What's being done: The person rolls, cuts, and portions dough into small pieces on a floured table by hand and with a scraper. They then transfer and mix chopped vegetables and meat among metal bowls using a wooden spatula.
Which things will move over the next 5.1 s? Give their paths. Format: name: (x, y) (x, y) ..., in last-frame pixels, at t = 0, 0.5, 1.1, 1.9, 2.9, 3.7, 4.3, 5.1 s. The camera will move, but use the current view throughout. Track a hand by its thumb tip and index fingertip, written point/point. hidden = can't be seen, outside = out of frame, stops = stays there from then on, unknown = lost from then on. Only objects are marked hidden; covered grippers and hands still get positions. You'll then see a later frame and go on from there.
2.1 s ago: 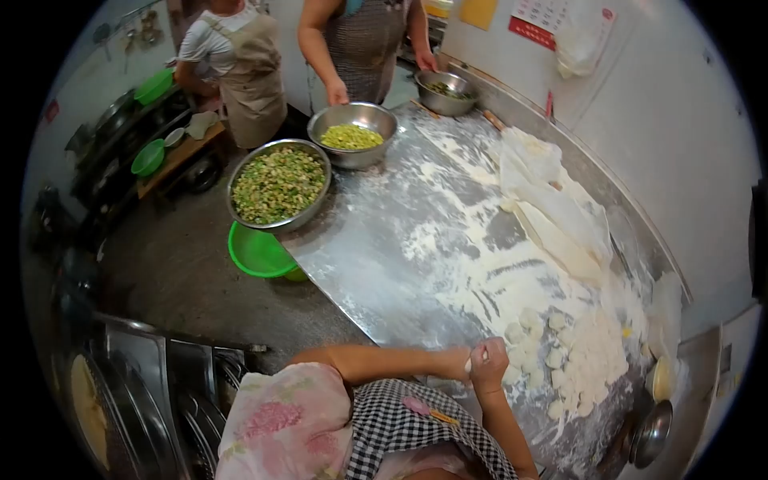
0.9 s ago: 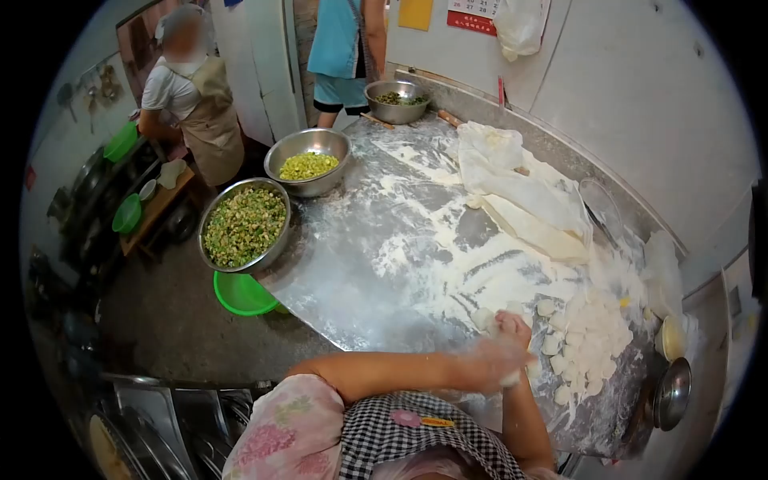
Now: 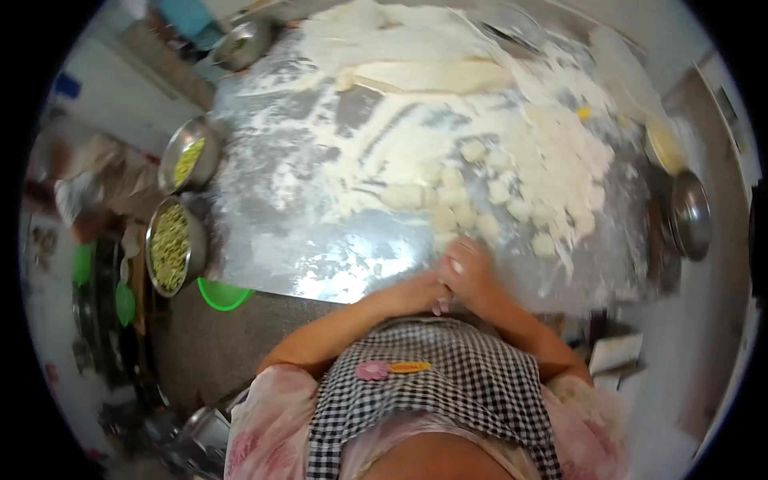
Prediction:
steel bowl of yellow-green chopped vegetables: (188, 156) (188, 156) (197, 157) (259, 146) (621, 208) (687, 199) (706, 299) (715, 150)
small dough piece: (455, 269) (454, 233) hidden hidden hidden hidden hidden hidden
left hand: (444, 296)/(455, 290) (413, 266)/(407, 215) (158, 168)/(149, 166) (199, 145)/(195, 133) (621, 151)/(618, 154) (695, 142)/(690, 144) (678, 185)/(671, 186) (714, 166)/(709, 169)
right hand: (443, 262)/(447, 259) (454, 217)/(444, 223) (243, 141)/(257, 137) (275, 153)/(280, 150) (641, 251)/(640, 249) (711, 239)/(709, 240) (701, 338)/(698, 336) (730, 196)/(713, 175)

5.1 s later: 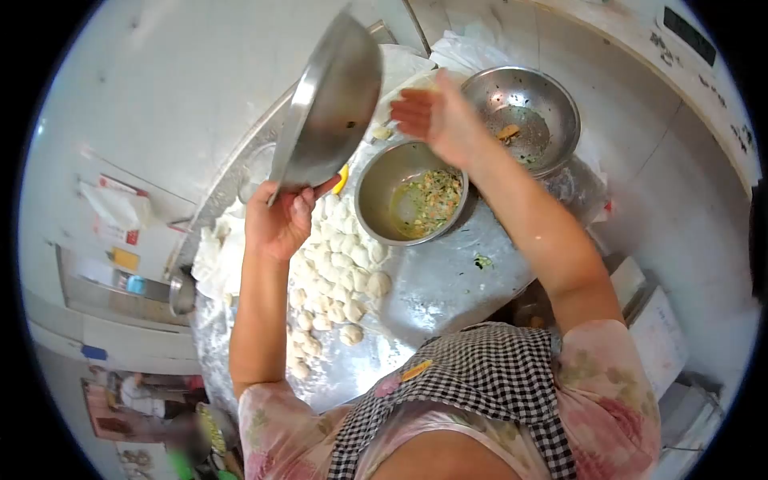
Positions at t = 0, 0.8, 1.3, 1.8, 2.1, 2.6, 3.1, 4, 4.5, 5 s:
steel bowl of yellow-green chopped vegetables: (330, 106) (464, 229) (560, 225) (572, 246) (568, 216) (547, 216) stops
left hand: (281, 181)/(314, 163) (406, 276)/(413, 267) (528, 249)/(533, 237) (539, 265)/(533, 257) (541, 249)/(540, 248) (463, 288)/(479, 307) (322, 393)/(308, 389) (265, 341)/(248, 335) (273, 318)/(277, 311) (311, 372)/(307, 350)
right hand: (441, 70)/(399, 96) (552, 151)/(555, 153) (563, 135)/(564, 139) (595, 150)/(601, 143) (622, 193)/(624, 194) (573, 175)/(573, 150) (369, 315)/(360, 296) (272, 298)/(276, 292) (269, 297)/(266, 302) (296, 299)/(294, 294)

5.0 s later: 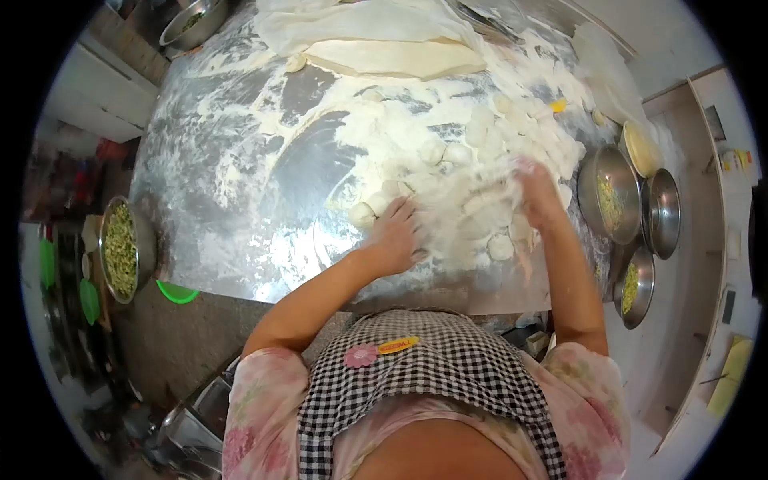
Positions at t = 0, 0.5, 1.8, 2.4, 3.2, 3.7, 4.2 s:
left hand: (419, 258)/(429, 225) (456, 247)/(454, 210) (458, 168)/(456, 152) (350, 113)/(341, 110) (256, 100)/(241, 78) (96, 113)/(106, 114) (64, 170)/(76, 165)
right hand: (513, 178)/(507, 167) (461, 247)/(469, 215) (444, 143)/(443, 119) (394, 105)/(414, 84) (289, 77)/(289, 75) (298, 100)/(302, 93) (415, 146)/(408, 146)

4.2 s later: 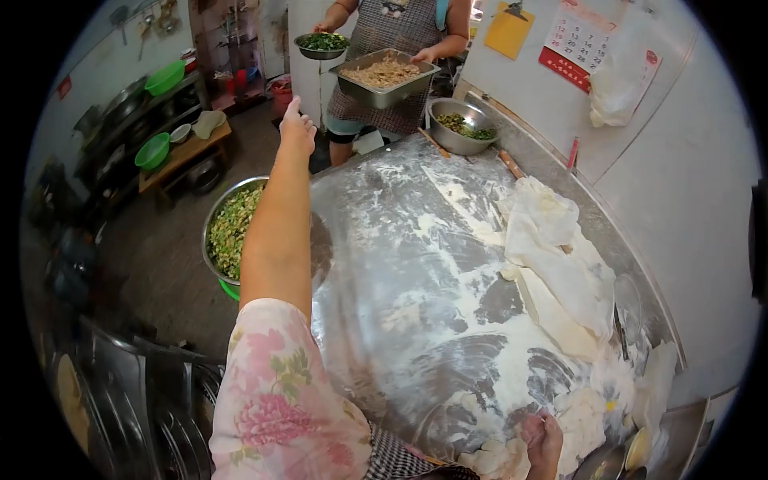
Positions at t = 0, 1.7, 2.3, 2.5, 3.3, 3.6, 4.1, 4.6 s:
small steel bowl of dark leafy greens: (322, 46) outside outside outside stops
left hand: (295, 96)/(302, 107) outside outside outside (477, 415)/(483, 396) (496, 439)/(501, 425) outside/(484, 465) (514, 445)/(532, 431)
right hand: (551, 417)/(544, 412) outside outside outside outside (508, 470)/(497, 458) (488, 475)/(508, 459) (539, 465)/(553, 452)

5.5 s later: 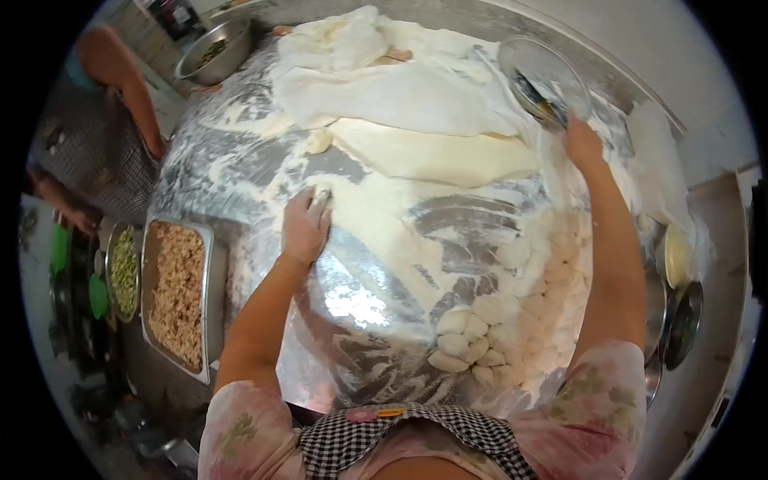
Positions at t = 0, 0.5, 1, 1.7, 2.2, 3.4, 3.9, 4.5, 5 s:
metal cleaver: (554, 115) (550, 129) (456, 99) (385, 124) (371, 120) (439, 164) (501, 154) (501, 167) (527, 188)
white cloth: (390, 91) (390, 91) (367, 64) (387, 63) stops
long dough strip: hidden hidden hidden (347, 163) (354, 157) (472, 209) stops
left hand: (329, 211)/(326, 193) (331, 135)/(332, 123) (346, 102)/(349, 92) (353, 139)/(344, 130) (351, 136)/(341, 126) (398, 170)/(395, 169) (475, 166)/(469, 160) (479, 175)/(473, 173) (502, 198)/(497, 194)
right hand: (561, 131)/(571, 119) (556, 202)/(561, 191) (487, 128)/(488, 113) (409, 141)/(419, 132) (394, 146)/(403, 140) (468, 167)/(469, 169) (544, 146)/(541, 147) (537, 171)/(535, 171) (551, 193)/(552, 190)

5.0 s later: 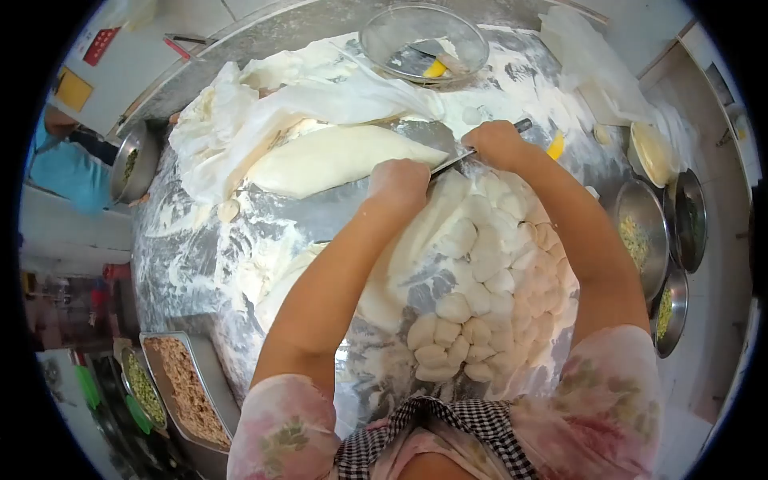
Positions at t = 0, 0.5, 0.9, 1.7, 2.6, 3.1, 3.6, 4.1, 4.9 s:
metal cleaver: (449, 163) (518, 87) (528, 111) stops
long dough strip: (414, 234) (411, 226) (398, 235) (381, 410) (375, 406) (375, 406) (375, 406) (364, 407) (415, 340)
left hand: (416, 192)/(411, 190) (367, 294)/(365, 235) (364, 274)/(368, 236) (357, 425)/(365, 406) (263, 314)/(242, 304) (391, 389)/(395, 375) (373, 361)/(369, 342) (369, 434)/(355, 397) (399, 379)/(381, 349)
right hand: (473, 157)/(473, 154) (539, 129)/(542, 127) (443, 213)/(429, 197) (456, 422)/(457, 401) (309, 286)/(329, 256) (475, 418)/(478, 399) (525, 340)/(544, 321) (411, 412)/(403, 385) (477, 320)/(497, 289)

